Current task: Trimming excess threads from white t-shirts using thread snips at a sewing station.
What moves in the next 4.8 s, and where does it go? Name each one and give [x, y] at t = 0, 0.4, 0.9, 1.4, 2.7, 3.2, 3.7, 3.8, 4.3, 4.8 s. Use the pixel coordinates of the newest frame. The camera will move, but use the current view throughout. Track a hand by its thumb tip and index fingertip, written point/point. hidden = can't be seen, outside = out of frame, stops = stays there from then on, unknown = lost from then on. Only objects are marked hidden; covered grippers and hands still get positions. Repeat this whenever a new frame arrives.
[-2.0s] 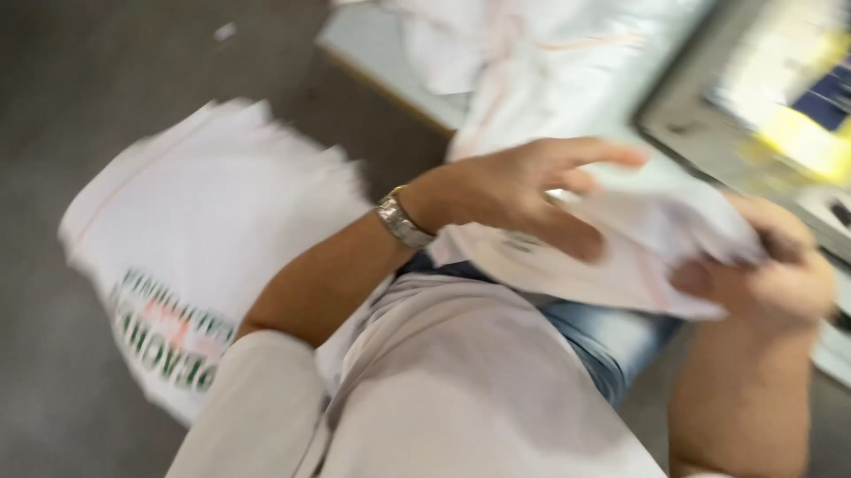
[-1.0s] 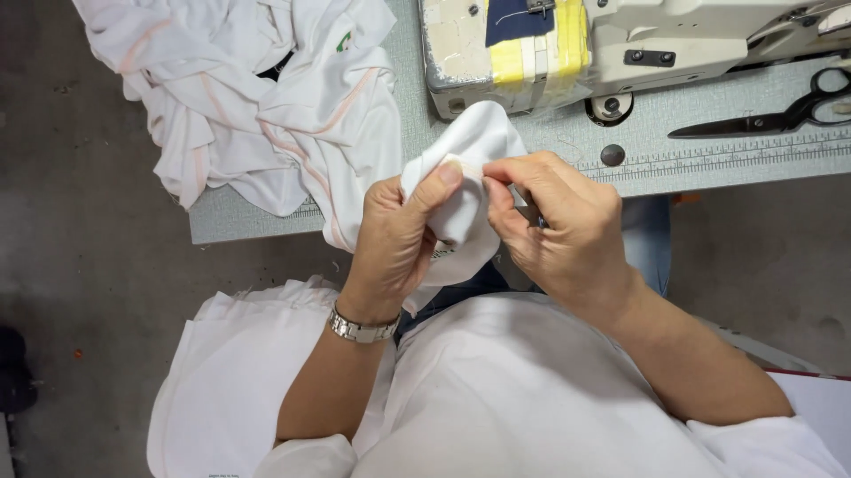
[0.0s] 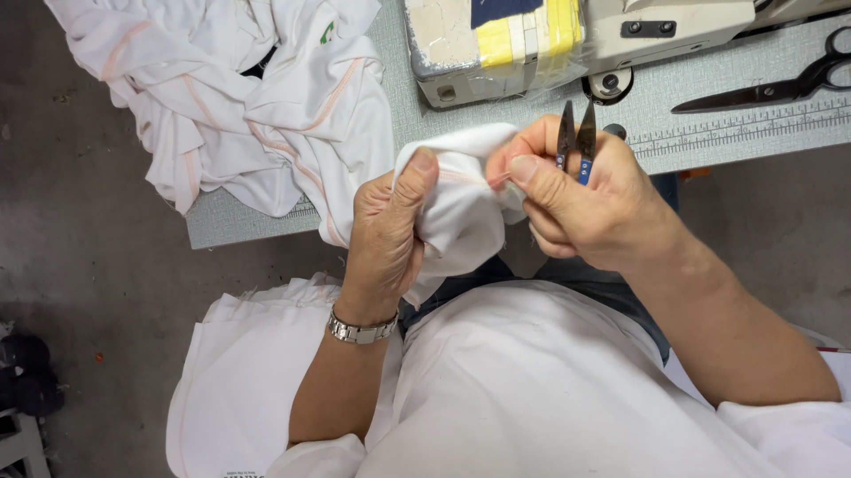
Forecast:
white t-shirt with green print: [459, 212] [448, 217] [447, 230] [456, 202] [381, 219] [325, 162] [336, 178] [326, 171] [308, 189] [372, 317]
thread snips: [576, 143] [574, 139] [572, 151] [562, 161] hidden hidden hidden [548, 251] [737, 226] hidden
left hand: [425, 157]/[435, 199] [422, 153]/[429, 193] [468, 187]/[462, 185] [469, 209]/[445, 227] [325, 138]/[324, 156] [200, 48]/[194, 53] [216, 52]/[184, 44] [204, 70]/[187, 81] [135, 104]/[153, 88] [493, 288]/[501, 274]
right hand: [513, 158]/[497, 183] [521, 188]/[511, 209] [517, 198]/[480, 204] [523, 213]/[506, 224] unknown

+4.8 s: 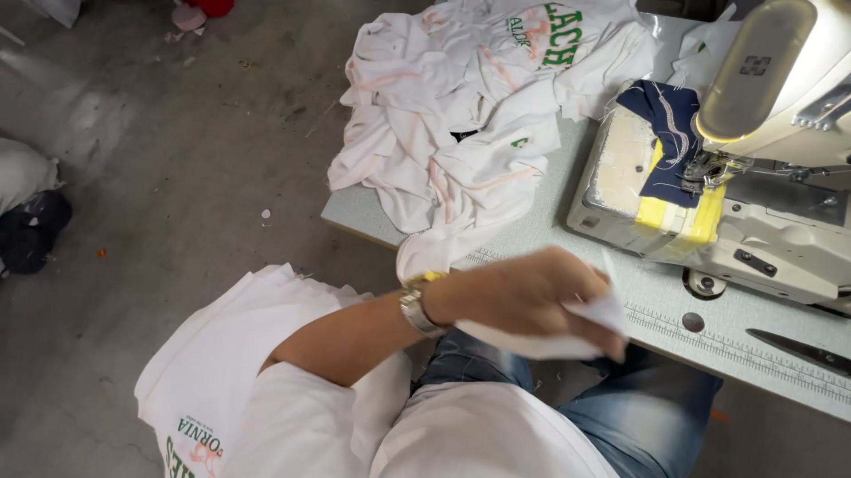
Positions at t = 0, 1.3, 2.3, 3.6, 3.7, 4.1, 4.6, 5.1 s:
white t-shirt with green print: [512, 325] [547, 253] [590, 267] [591, 258] [587, 256] [580, 264] stops
thread snips: hidden hidden [574, 331] [682, 398] [653, 388] [667, 299] [646, 304] [643, 303]
left hand: [626, 347]/[631, 343] [547, 218]/[545, 224] [590, 245]/[600, 235] [605, 263]/[605, 251] [602, 263]/[598, 246] [596, 259]/[587, 227] [606, 264]/[593, 242] [607, 280]/[590, 259]
right hand: [787, 469]/[796, 369] [575, 316]/[551, 288] [567, 300]/[561, 293] [628, 372]/[613, 381] [597, 354]/[600, 356] [671, 304]/[654, 290] [625, 300]/[629, 284] [628, 294]/[630, 292]

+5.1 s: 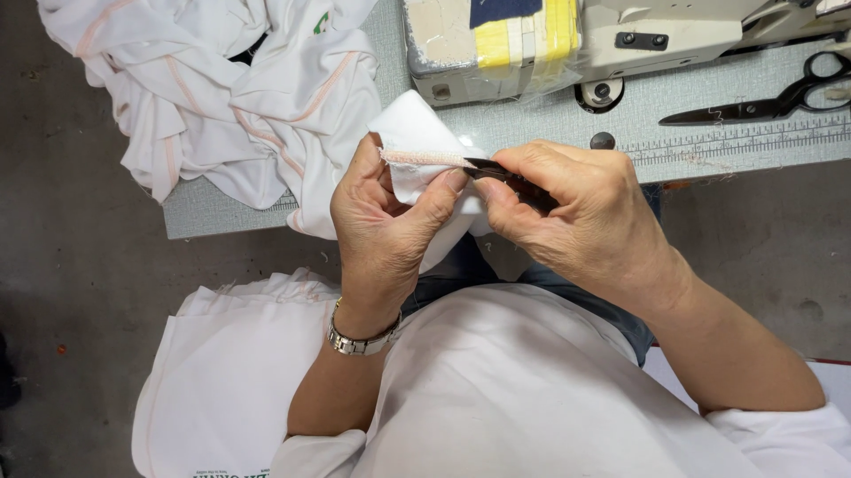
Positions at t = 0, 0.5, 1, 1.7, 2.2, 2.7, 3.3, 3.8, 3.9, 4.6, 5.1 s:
white t-shirt with green print: [425, 170] [428, 175] [434, 175] [431, 175] [442, 198] [475, 184] [448, 206] [450, 208] [455, 208] [443, 207] [439, 201]
thread snips: [512, 183] [515, 187] [516, 189] [527, 182] [536, 176] [548, 106] [524, 189] [547, 172] [564, 147] [502, 184] [493, 205]
left hand: [461, 176]/[430, 160] [464, 182]/[432, 162] [468, 186]/[440, 160] [457, 179]/[419, 130] [402, 208]/[414, 132] [447, 195]/[456, 179] [460, 182]/[464, 170] [454, 180]/[457, 195] [443, 173]/[450, 195] [439, 176]/[450, 148] [430, 155]/[438, 192]
right hand: [490, 182]/[493, 177] [488, 186]/[512, 209] [488, 198]/[482, 207] [540, 138]/[547, 171] [484, 179]/[464, 159] [483, 106]/[507, 145] [490, 162]/[480, 163] [511, 168]/[499, 170] [520, 138]/[512, 146] [474, 191]/[467, 170] [473, 217]/[455, 190]

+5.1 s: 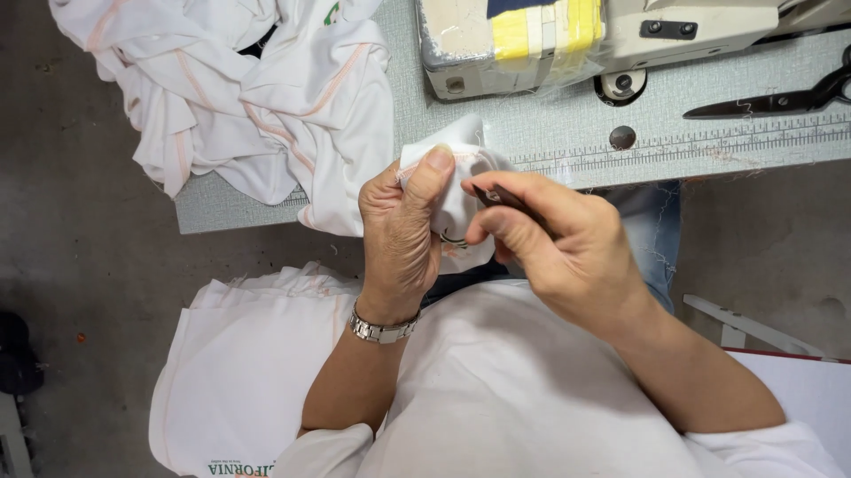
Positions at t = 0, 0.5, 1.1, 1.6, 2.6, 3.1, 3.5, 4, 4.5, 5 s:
white t-shirt with green print: [452, 199] [459, 197] [464, 193] [462, 195] [463, 194] [458, 198] [447, 192] [456, 184] [447, 180] [440, 183]
thread snips: [508, 204] [507, 182] [517, 180] [517, 191] [515, 190] [517, 187] [517, 125] [507, 96] [531, 107] [518, 113]
left hand: [443, 152]/[450, 190] [452, 161]/[466, 199] [477, 179]/[478, 175] [464, 170]/[475, 180] [471, 172]/[479, 180] [477, 181]/[478, 164] [468, 118]/[470, 99] [472, 105]/[474, 85] [448, 94]/[451, 77] [452, 101]/[456, 83]
right hand: [487, 217]/[469, 188] [489, 188]/[479, 176] [499, 187]/[488, 180] [494, 192]/[485, 178] [493, 193]/[483, 181] [492, 184]/[486, 196] [487, 126]/[497, 129] [486, 103]/[529, 156] [486, 116]/[476, 103] [478, 112]/[465, 104]

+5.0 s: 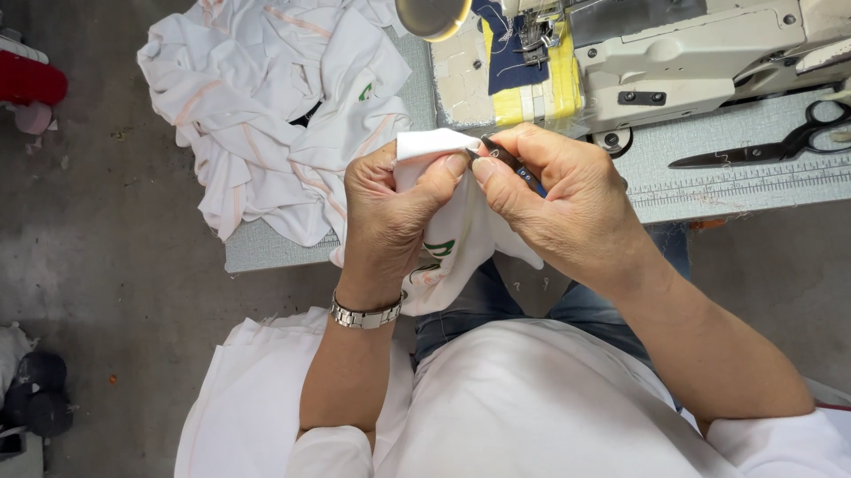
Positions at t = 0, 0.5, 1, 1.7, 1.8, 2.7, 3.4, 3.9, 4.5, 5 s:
white t-shirt with green print: [452, 223] [453, 225] [450, 228] [451, 230] [451, 231] [459, 234] [464, 230] [466, 237] [467, 230] [469, 245]
thread snips: [512, 167] [512, 170] [507, 175] [495, 197] [496, 198] [491, 204] [521, 215] [501, 210] [617, 174] [505, 228]
left hand: [461, 159]/[464, 146] [464, 164]/[467, 149] [461, 169]/[462, 152] [452, 173]/[449, 202] [453, 172]/[456, 197] [457, 186]/[480, 186] [449, 183]/[457, 212] [460, 196]/[448, 236] [442, 176]/[450, 211] [473, 206]/[449, 246]
right hand: [480, 167]/[471, 162] [484, 173]/[479, 174] [480, 176]/[470, 178] [475, 189]/[484, 207] [473, 191]/[477, 207] [479, 206]/[489, 241] [497, 212]/[502, 241] [497, 216]/[495, 245] [562, 171]/[560, 187] [493, 210]/[495, 215]

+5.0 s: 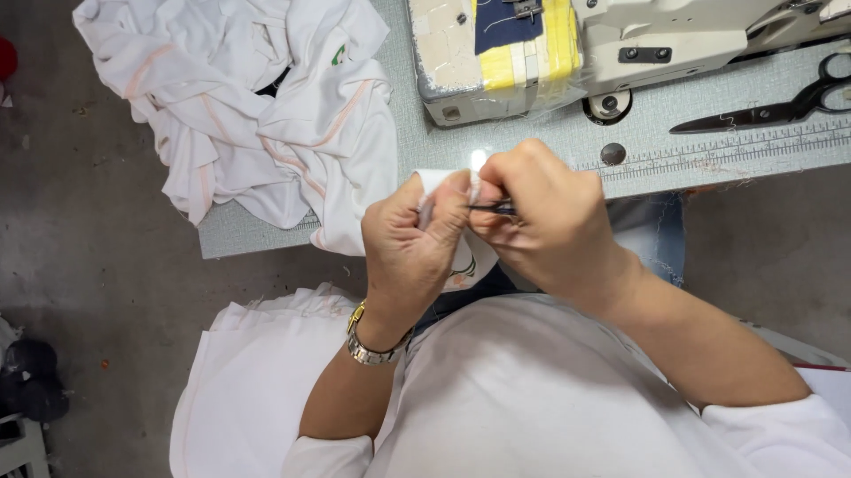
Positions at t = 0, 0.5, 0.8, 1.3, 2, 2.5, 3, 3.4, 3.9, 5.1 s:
white t-shirt with green print: [459, 228] [458, 227] [457, 221] [451, 222] [446, 223] [448, 222] [456, 222] [454, 224] [460, 235] [435, 217]
thread snips: [497, 208] [513, 208] [626, 147] [482, 213] [504, 205] [506, 206] [522, 200] [512, 206] [553, 149] [552, 212]
left hand: [462, 185]/[436, 230] [443, 174]/[449, 215] [423, 158]/[435, 190] [450, 186]/[460, 178] [438, 186]/[448, 202] [446, 190]/[448, 215] [448, 194]/[463, 186] [450, 200]/[465, 201] [449, 204]/[476, 220] [426, 158]/[417, 206]
right hand: [484, 189]/[486, 193] [483, 193]/[481, 179] [555, 154]/[553, 175] [478, 199]/[474, 176] [478, 217]/[477, 216] [482, 209]/[480, 220] [494, 206]/[494, 209] [490, 206]/[493, 227] [543, 164]/[524, 167] [500, 170]/[486, 163]

